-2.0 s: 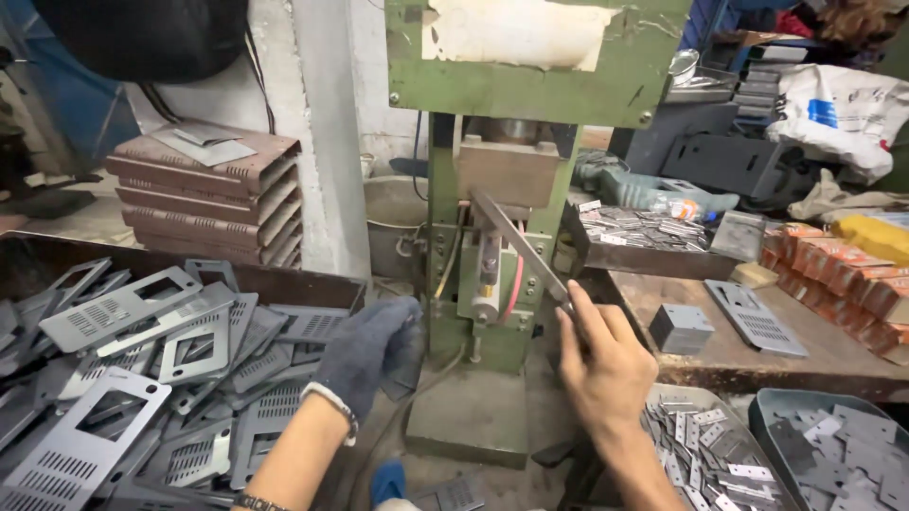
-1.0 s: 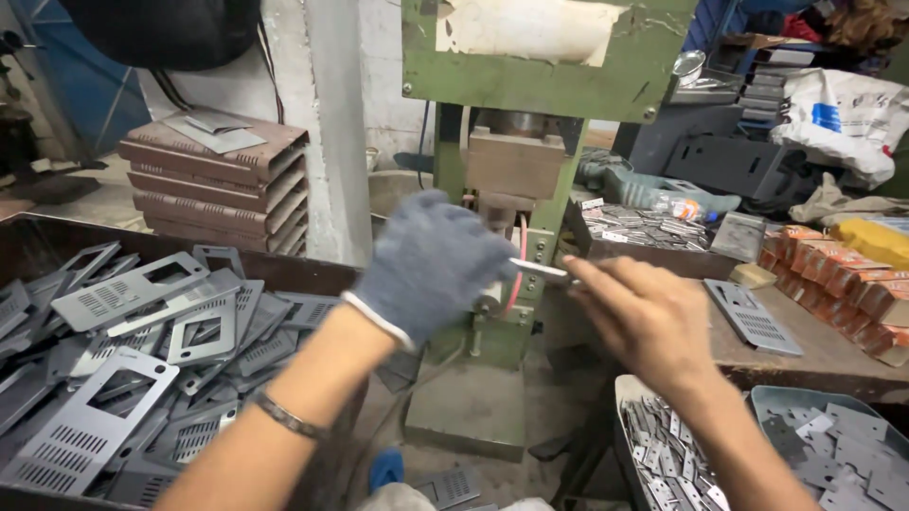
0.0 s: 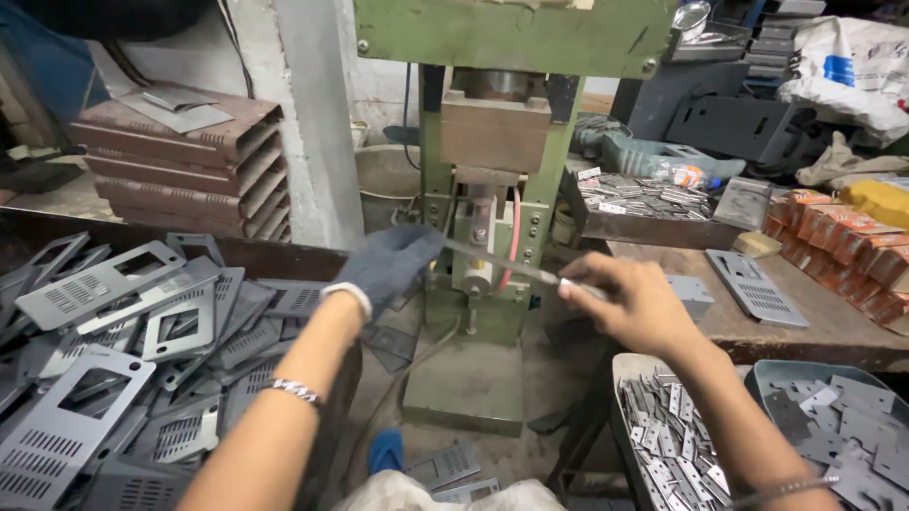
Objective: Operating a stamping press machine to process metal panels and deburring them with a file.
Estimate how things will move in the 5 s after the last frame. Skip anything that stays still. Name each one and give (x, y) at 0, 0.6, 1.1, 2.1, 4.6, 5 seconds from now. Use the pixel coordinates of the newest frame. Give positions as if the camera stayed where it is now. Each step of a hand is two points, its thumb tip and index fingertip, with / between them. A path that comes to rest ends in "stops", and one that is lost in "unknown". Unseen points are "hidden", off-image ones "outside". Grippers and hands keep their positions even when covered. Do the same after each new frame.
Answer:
flat metal file: (518, 268) (468, 223) (514, 231) (479, 222) (716, 449) (699, 452)
gray slotted metal panel with square cutout: hidden hidden hidden hidden (186, 220) (391, 301)
left hand: (438, 235)/(430, 241) (389, 220)/(391, 219) (445, 229)/(447, 228) (389, 231)/(392, 225) (174, 288)/(197, 273) (398, 349)/(406, 335)
right hand: (564, 293)/(566, 279) (505, 248)/(519, 248) (567, 258)/(576, 258) (516, 248)/(521, 246) (747, 487)/(742, 475) (513, 368)/(495, 360)

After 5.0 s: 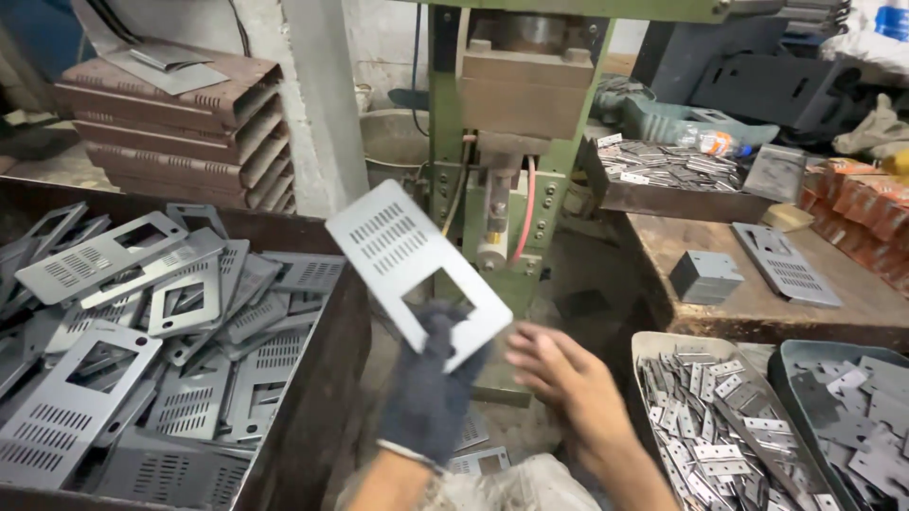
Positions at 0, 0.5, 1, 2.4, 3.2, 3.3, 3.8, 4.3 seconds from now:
gray slotted metal panel with square cutout: (418, 274) (457, 304) (435, 311) (471, 347) (468, 336) (468, 334) (455, 294) (452, 257)
small metal hinge: hidden hidden hidden (552, 337) (516, 367) (517, 367) (507, 320) (503, 292)
left hand: (425, 324)/(432, 309) (453, 338)/(472, 320) (462, 350)/(464, 322) (490, 395)/(497, 366) (478, 382)/(490, 364) (478, 380)/(486, 359) (457, 332)/(464, 301) (470, 289)/(462, 263)
right hand: (544, 347)/(524, 338) (561, 311)/(545, 315) (676, 364)/(681, 362) (552, 357)/(546, 296) (535, 379)/(527, 363) (532, 379)/(526, 362) (557, 329)/(544, 329) (549, 304)/(540, 300)

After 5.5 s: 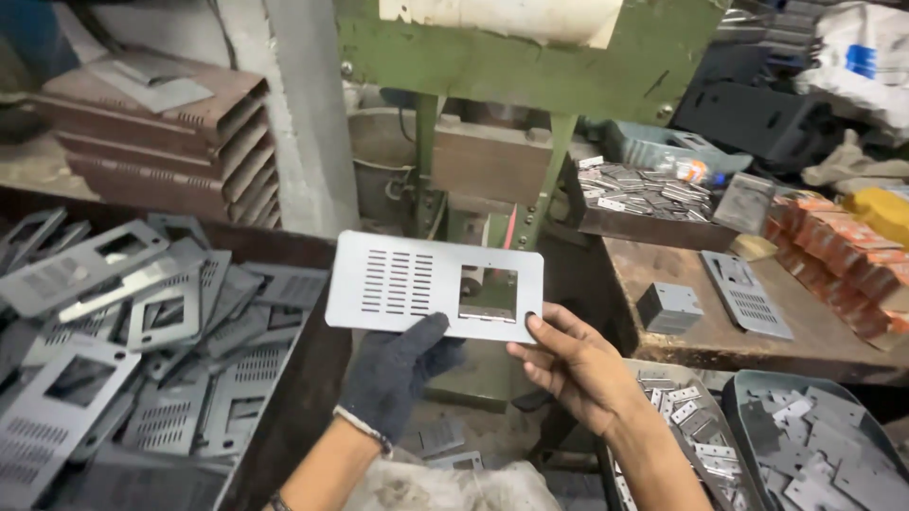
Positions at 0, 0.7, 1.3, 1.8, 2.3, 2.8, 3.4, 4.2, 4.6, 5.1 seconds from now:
gray slotted metal panel with square cutout: (436, 288) (437, 283) (428, 273) (435, 271) (434, 275) (425, 251) (427, 233) stops
small metal hinge: (487, 315) (488, 307) (473, 296) (478, 295) (481, 300) (470, 270) (469, 244) (472, 238) hidden hidden
left hand: (436, 320)/(438, 300) (439, 314)/(434, 293) (420, 301)/(427, 287) (425, 300)/(433, 286) (431, 304)/(431, 282) (426, 278)/(424, 259) (426, 250)/(424, 242) (429, 240)/(428, 239) (429, 241)/(429, 241) (388, 243)/(389, 236)
right hand: (537, 322)/(525, 314) (541, 312)/(528, 308) (469, 406)/(403, 414) (526, 392)/(446, 391) (538, 317)/(525, 318) (517, 284)/(512, 282) (514, 255)/(510, 259) stops

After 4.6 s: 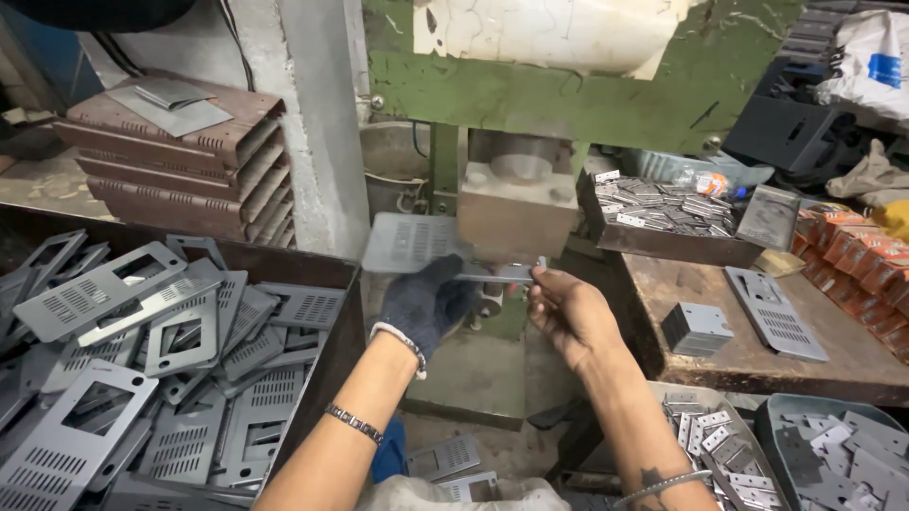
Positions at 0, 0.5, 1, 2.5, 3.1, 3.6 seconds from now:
left hand: (454, 262)/(453, 261) (412, 264)/(413, 256) (430, 263)/(432, 261) (428, 254)/(427, 241) (404, 255)/(407, 245) (424, 251)/(425, 241)
right hand: (540, 271)/(538, 273) (542, 275)/(540, 277) (563, 279)/(563, 280) (555, 278)/(551, 280) (534, 272)/(531, 275) (654, 332)/(650, 335)

